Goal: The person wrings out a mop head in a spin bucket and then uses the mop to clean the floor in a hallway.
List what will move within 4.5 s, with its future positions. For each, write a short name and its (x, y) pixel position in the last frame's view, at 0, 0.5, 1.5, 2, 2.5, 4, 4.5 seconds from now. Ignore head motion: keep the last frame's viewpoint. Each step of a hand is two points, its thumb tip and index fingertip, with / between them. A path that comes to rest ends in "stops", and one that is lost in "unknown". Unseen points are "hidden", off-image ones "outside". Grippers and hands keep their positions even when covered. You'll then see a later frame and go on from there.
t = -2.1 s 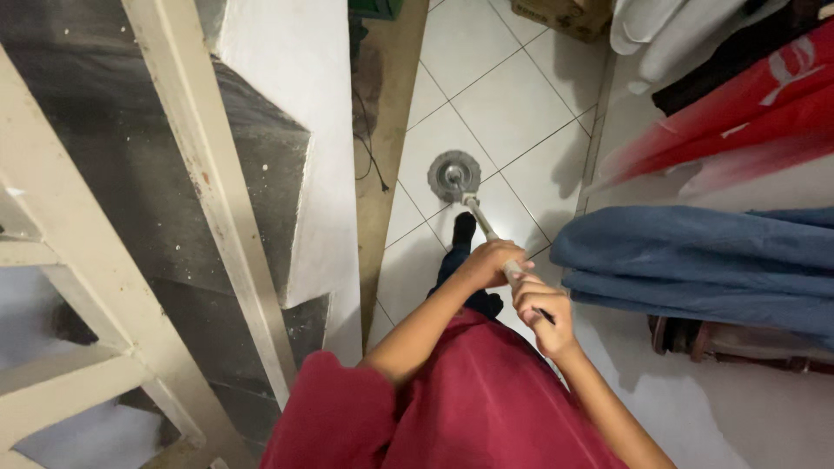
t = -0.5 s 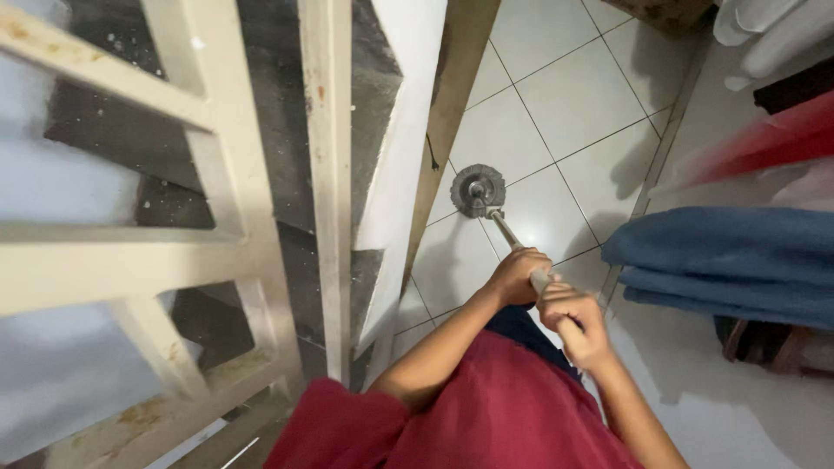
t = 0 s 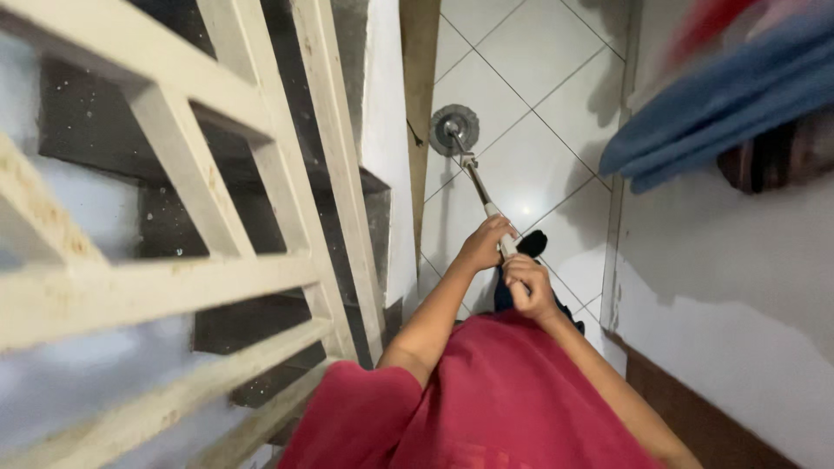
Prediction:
spin mop with round gray head: (478, 185) (514, 251) (479, 97) (532, 218) (553, 271) (653, 262) (709, 297)
left hand: (512, 253)/(514, 236) (550, 307)/(545, 296) (482, 230)/(479, 214) (551, 277)/(556, 242) (596, 316)/(589, 310) (630, 329)/(643, 314) (718, 339)/(693, 336)
right hand: (513, 281)/(513, 283) (554, 349)/(557, 354) (508, 152)/(508, 160) (581, 281)/(582, 296) (614, 365)/(605, 375) (662, 373)/(659, 378) (762, 399)/(745, 406)

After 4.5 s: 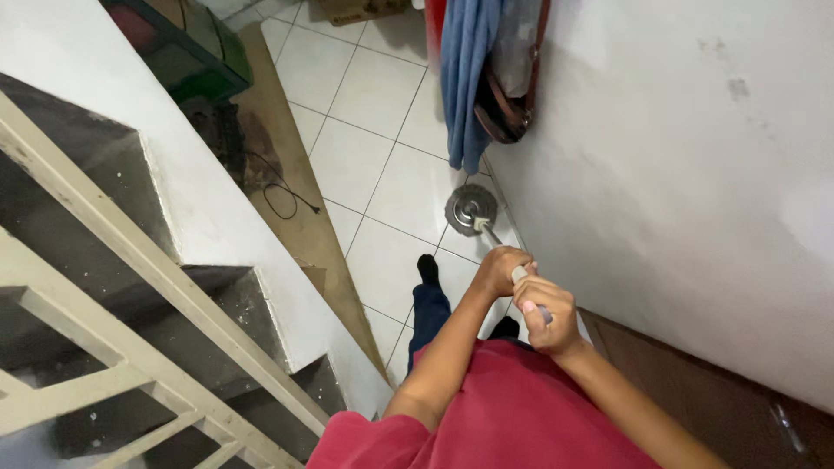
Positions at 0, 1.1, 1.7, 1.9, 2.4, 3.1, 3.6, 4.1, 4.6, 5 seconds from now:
spin mop with round gray head: (491, 237) (360, 139) (334, 142) (343, 172) (374, 254) (371, 293) (367, 306) (366, 356) outside outside
left hand: (538, 265)/(524, 271) (429, 173)/(412, 187) (383, 192)/(381, 184) (410, 211)/(403, 201) (450, 271)/(442, 269) (445, 301)/(433, 292) (435, 325)/(433, 318) (439, 356)/(430, 355) (455, 445)/(447, 448) outside
right hand: (524, 299)/(524, 310) (396, 185)/(406, 187) (365, 201)/(367, 206) (396, 221)/(401, 227) (442, 298)/(448, 302) (452, 327)/(458, 328) (442, 375)/(444, 377) (438, 419)/(449, 412) outside outside

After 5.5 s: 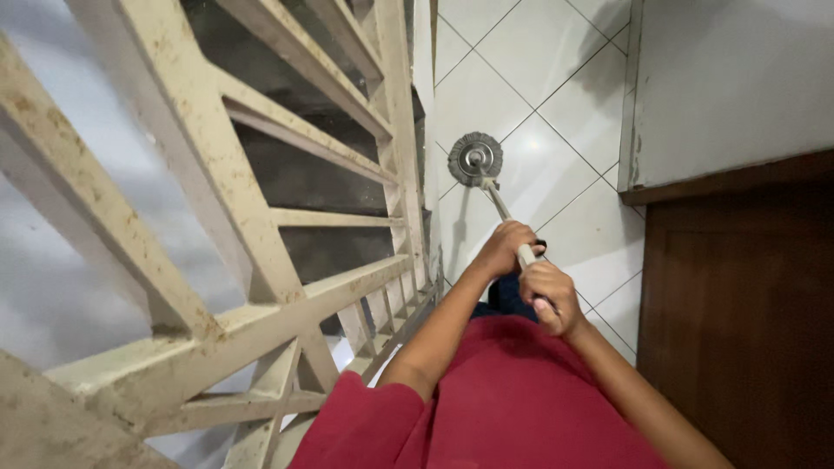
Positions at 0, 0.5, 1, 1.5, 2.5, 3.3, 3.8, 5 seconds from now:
spin mop with round gray head: (499, 205) (497, 184) (519, 251) (502, 225) (487, 135) (606, 243) (606, 195) (728, 52)
left hand: (543, 250)/(530, 247) (512, 256)/(521, 230) (564, 303)/(556, 288) (551, 280)/(533, 272) (482, 256)/(479, 235) (641, 291)/(644, 279) (607, 261)/(616, 250) (663, 154)/(695, 136)
right hand: (536, 300)/(538, 300) (528, 282)/(531, 287) (581, 343)/(581, 350) (549, 326)/(548, 326) (527, 197)/(520, 206) (673, 326)/(665, 334) (643, 302)/(639, 308) (713, 158)/(707, 163)

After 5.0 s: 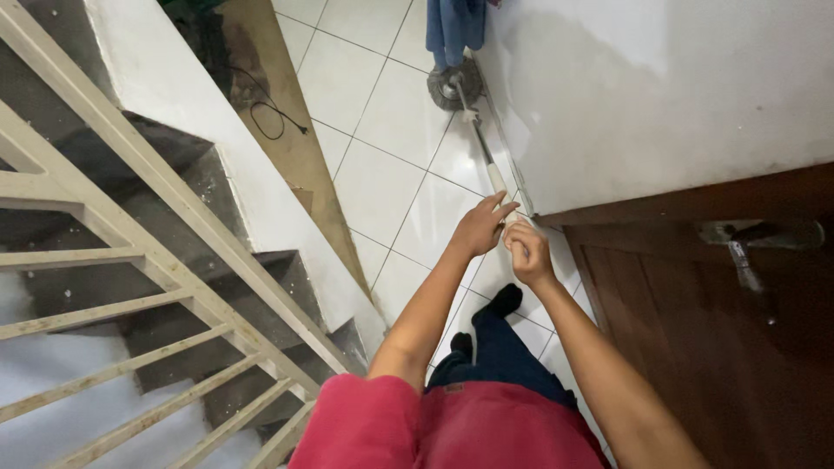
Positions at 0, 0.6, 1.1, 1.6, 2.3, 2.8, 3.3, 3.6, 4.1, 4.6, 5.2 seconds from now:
spin mop with round gray head: (485, 151) (512, 324) (497, 319) (521, 420) (533, 432) outside (527, 385) (520, 306) (503, 225) (508, 263) (458, 282)
left hand: (498, 225)/(515, 203) (572, 382)/(558, 371) (533, 365)/(528, 357) outside/(555, 462) (565, 465)/(565, 459) outside (569, 419)/(555, 416) (574, 351)/(559, 347) (559, 284)/(545, 274) (563, 319)/(549, 316) (517, 319)/(501, 315)
right hand: (515, 242)/(513, 246) (568, 438)/(575, 453) (524, 452)/(529, 455) outside outside outside outside (559, 402)/(566, 419) (538, 312)/(543, 328) (536, 363)/(543, 380) (485, 374)/(492, 386)

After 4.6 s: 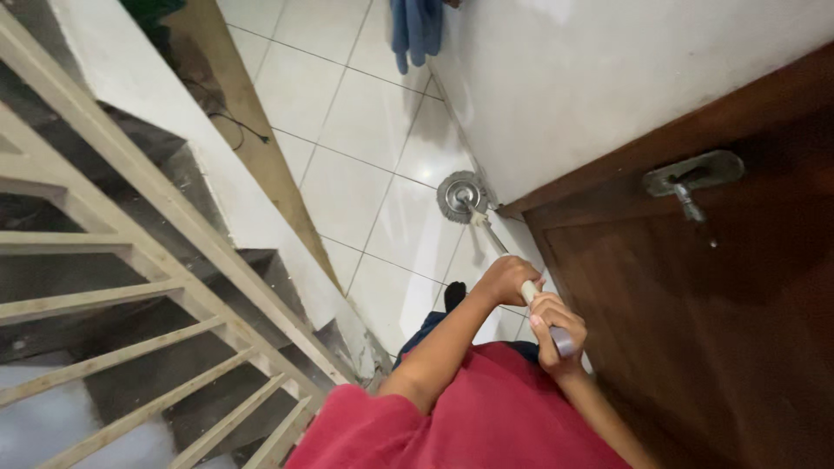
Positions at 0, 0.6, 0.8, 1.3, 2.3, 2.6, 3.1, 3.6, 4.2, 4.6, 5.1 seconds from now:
spin mop with round gray head: (493, 236) (447, 259) (448, 337) (424, 453) outside outside outside outside outside outside outside
left hand: (543, 286)/(530, 286) (502, 292)/(486, 291) (510, 363)/(499, 356) (484, 441)/(470, 445) outside outside outside outside outside outside outside
right hand: (532, 312)/(540, 328) (485, 336)/(492, 346) (506, 416)/(525, 426) outside outside outside outside outside outside outside outside

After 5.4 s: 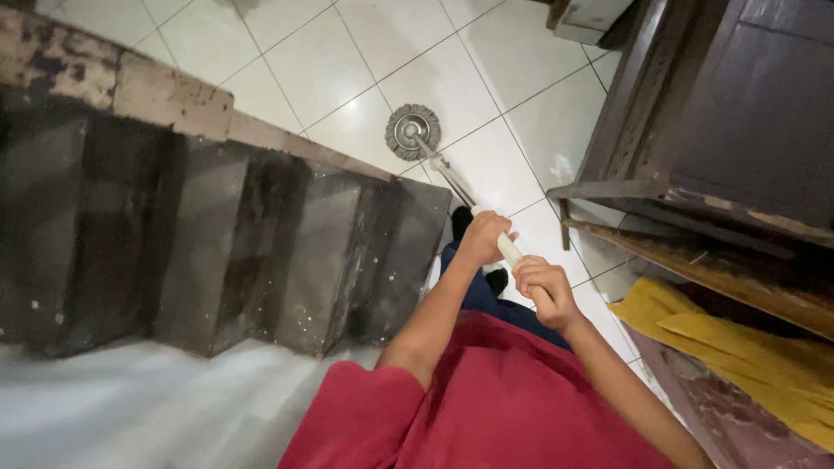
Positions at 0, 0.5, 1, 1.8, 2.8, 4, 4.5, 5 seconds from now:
spin mop with round gray head: (457, 186) (474, 189) (461, 154) (462, 94) outside outside (556, 3) (555, 16)
left hand: (520, 235)/(503, 239) (530, 239)/(511, 236) (499, 221)/(497, 179) (523, 146)/(515, 142) (491, 8)/(484, 2) (495, 10)/(483, 7) (613, 80)/(596, 80) (568, 108)/(567, 95)
right hand: (528, 290)/(535, 295) (543, 284)/(552, 289) (534, 219)/(535, 228) (521, 145)/(533, 158) outside outside (619, 55)/(621, 61) (580, 87)/(581, 94)

